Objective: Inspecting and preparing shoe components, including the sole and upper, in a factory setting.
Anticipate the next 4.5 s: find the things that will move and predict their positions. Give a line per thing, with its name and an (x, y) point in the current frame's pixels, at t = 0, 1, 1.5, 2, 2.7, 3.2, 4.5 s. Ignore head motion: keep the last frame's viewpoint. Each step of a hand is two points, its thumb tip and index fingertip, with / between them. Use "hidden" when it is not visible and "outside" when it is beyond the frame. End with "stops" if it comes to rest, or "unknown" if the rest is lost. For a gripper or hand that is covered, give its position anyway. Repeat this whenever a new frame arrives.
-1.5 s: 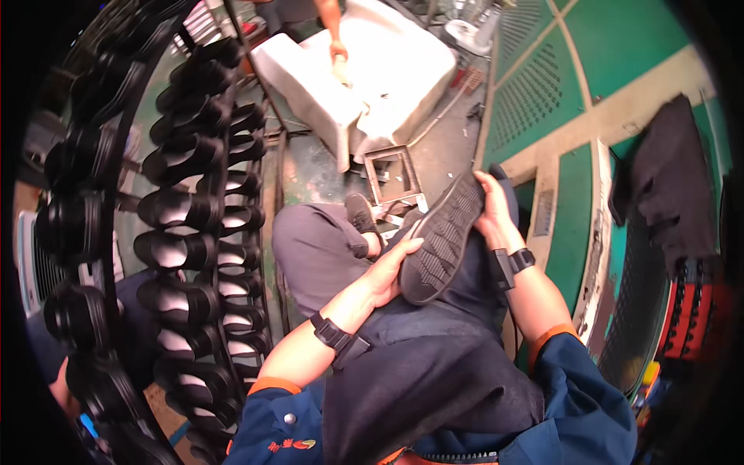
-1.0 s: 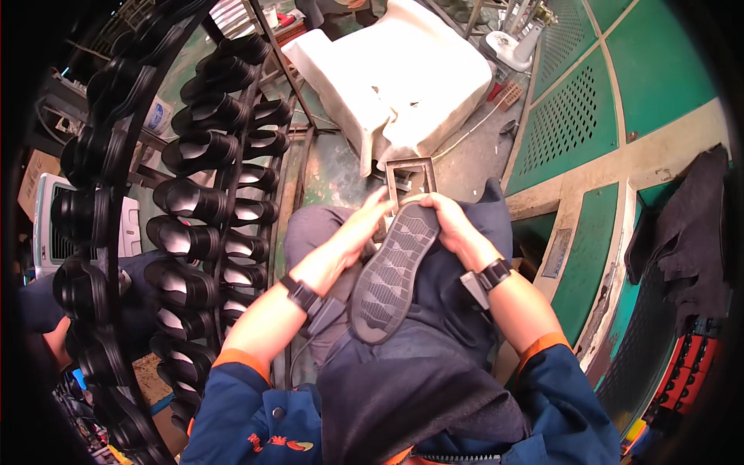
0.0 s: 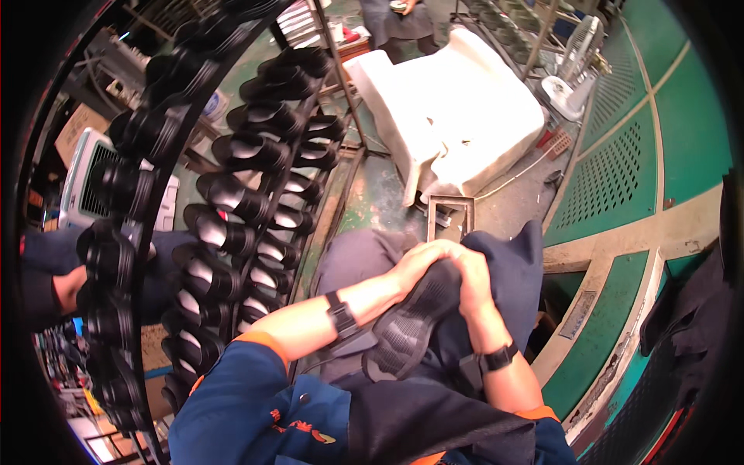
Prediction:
black shoe with treaded sole: (413, 320) (420, 326) (472, 379) (269, 346) (236, 429) (234, 426) hidden
pale green shoe last: hidden hidden (490, 218) (429, 110) stops
left hand: (445, 246)/(459, 252) (399, 318)/(432, 317) (426, 387)/(472, 292) (328, 348)/(324, 329) (264, 423)/(258, 425) (313, 354)/(310, 342) (380, 224)/(376, 214)
right hand: (450, 253)/(435, 252) (501, 223)/(468, 215) (500, 232)/(473, 232) (315, 308)/(306, 292) (410, 273)/(402, 281) (444, 224)/(432, 229) (702, 251)/(706, 246)

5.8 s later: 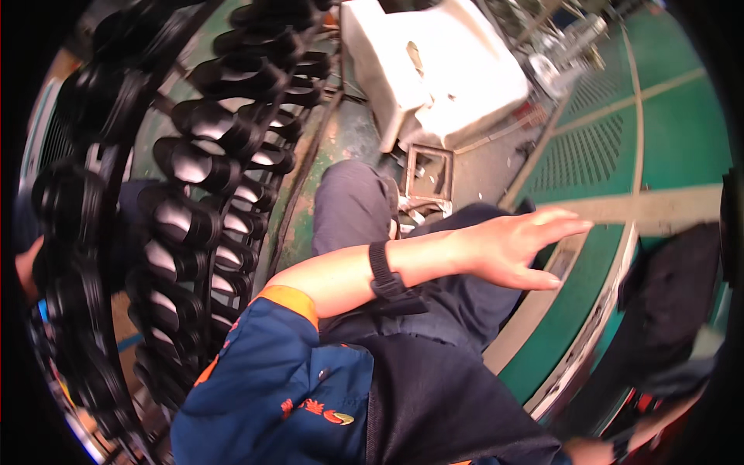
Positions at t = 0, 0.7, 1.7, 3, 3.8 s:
black shoe with treaded sole: (672, 374) (430, 249) (411, 250) (420, 262) (452, 220)
left hand: (542, 281)/(575, 214) (405, 238)/(427, 248) (439, 188)/(440, 199) (452, 197)/(466, 204) (431, 196)/(461, 213)
right hand: (691, 280)/(703, 266) (490, 199)/(479, 200) (466, 193)/(452, 194) (461, 210)/(446, 209) (504, 173)/(473, 167)

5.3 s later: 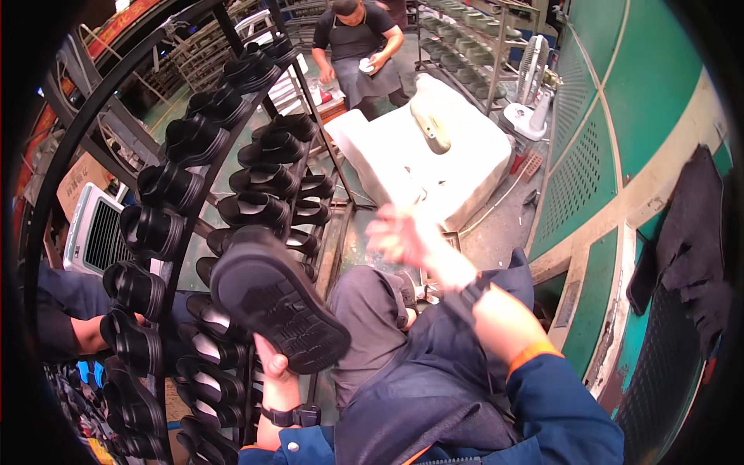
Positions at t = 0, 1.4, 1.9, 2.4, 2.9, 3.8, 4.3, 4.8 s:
black shoe with treaded sole: (279, 302) (327, 264) stops
left hand: (289, 357)/(265, 294) (330, 280)/(335, 273) (361, 275)/(361, 263) (384, 257)/(378, 247) (380, 259)/(376, 249) (395, 267)/(389, 258) (425, 269)/(425, 257) (521, 402)/(579, 314)
right hand: (403, 207)/(380, 220) (407, 240)/(397, 246) (651, 215)/(637, 208) (704, 259)/(699, 253) (691, 253)/(696, 251) (694, 341)/(698, 349) unknown

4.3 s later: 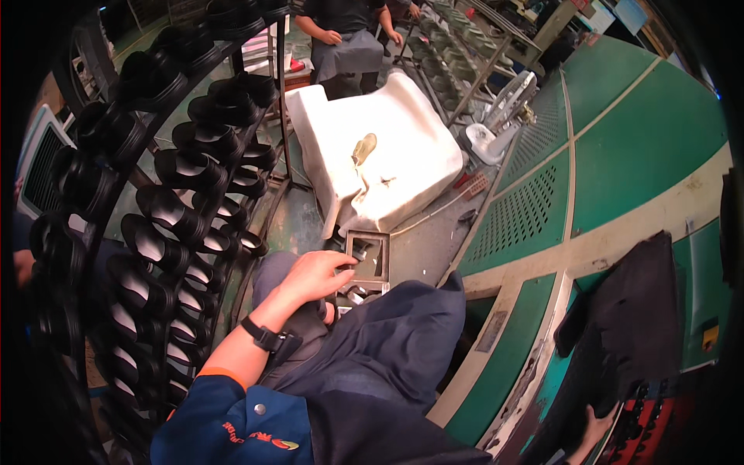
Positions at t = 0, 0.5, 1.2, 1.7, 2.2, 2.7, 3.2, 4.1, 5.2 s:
black shoe with treaded sole: hidden (571, 416) (357, 325) (348, 330) (340, 341) (343, 317) (368, 310) (367, 317) (238, 309)
pale green shoe last: hidden (670, 310) hidden hidden hidden hidden hidden hidden (356, 146)
left hand: (352, 275)/(354, 261) (447, 427)/(511, 353) (343, 311)/(341, 290) (374, 258)/(385, 269) (360, 278)/(374, 281) (337, 274)/(348, 276) (339, 312)/(362, 316) (329, 325)/(366, 334) (230, 328)/(217, 305)
right hand: (598, 410)/(624, 400) (667, 352)/(655, 325) (390, 266)/(383, 272) (381, 265)/(365, 272) (361, 280)/(350, 283) (397, 247)/(369, 258) (412, 245)/(387, 244) (388, 264)/(375, 266) (231, 288)/(226, 290)

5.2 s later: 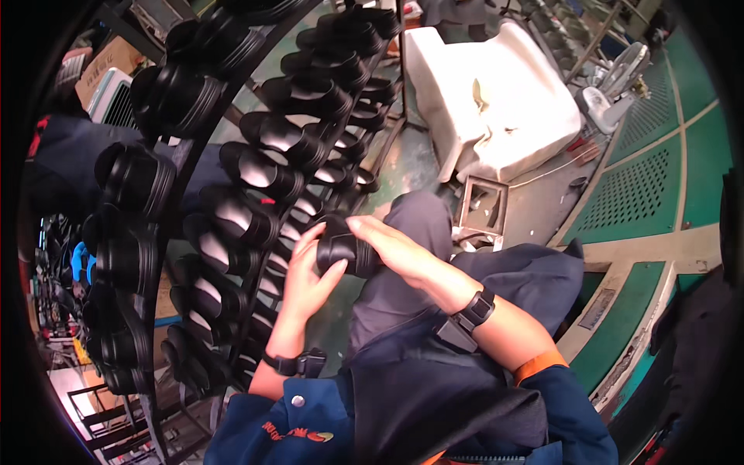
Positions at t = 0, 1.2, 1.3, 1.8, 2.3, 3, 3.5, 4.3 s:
black shoe with treaded sole: (345, 246) (344, 195) (344, 195) hidden hidden hidden hidden hidden
left hand: (343, 266)/(332, 239) (354, 289)/(354, 282) (345, 301)/(343, 293) (324, 290)/(326, 274) (238, 277)/(227, 244) (261, 170)/(244, 147) (259, 181)/(246, 149) (240, 192)/(233, 159)
right hand: (358, 220)/(345, 224) (524, 270)/(515, 259) (556, 266)/(547, 255) (557, 303)/(554, 283) (563, 302)/(560, 279) (566, 298)/(565, 277) (562, 308)/(558, 284) (546, 303)/(542, 282)

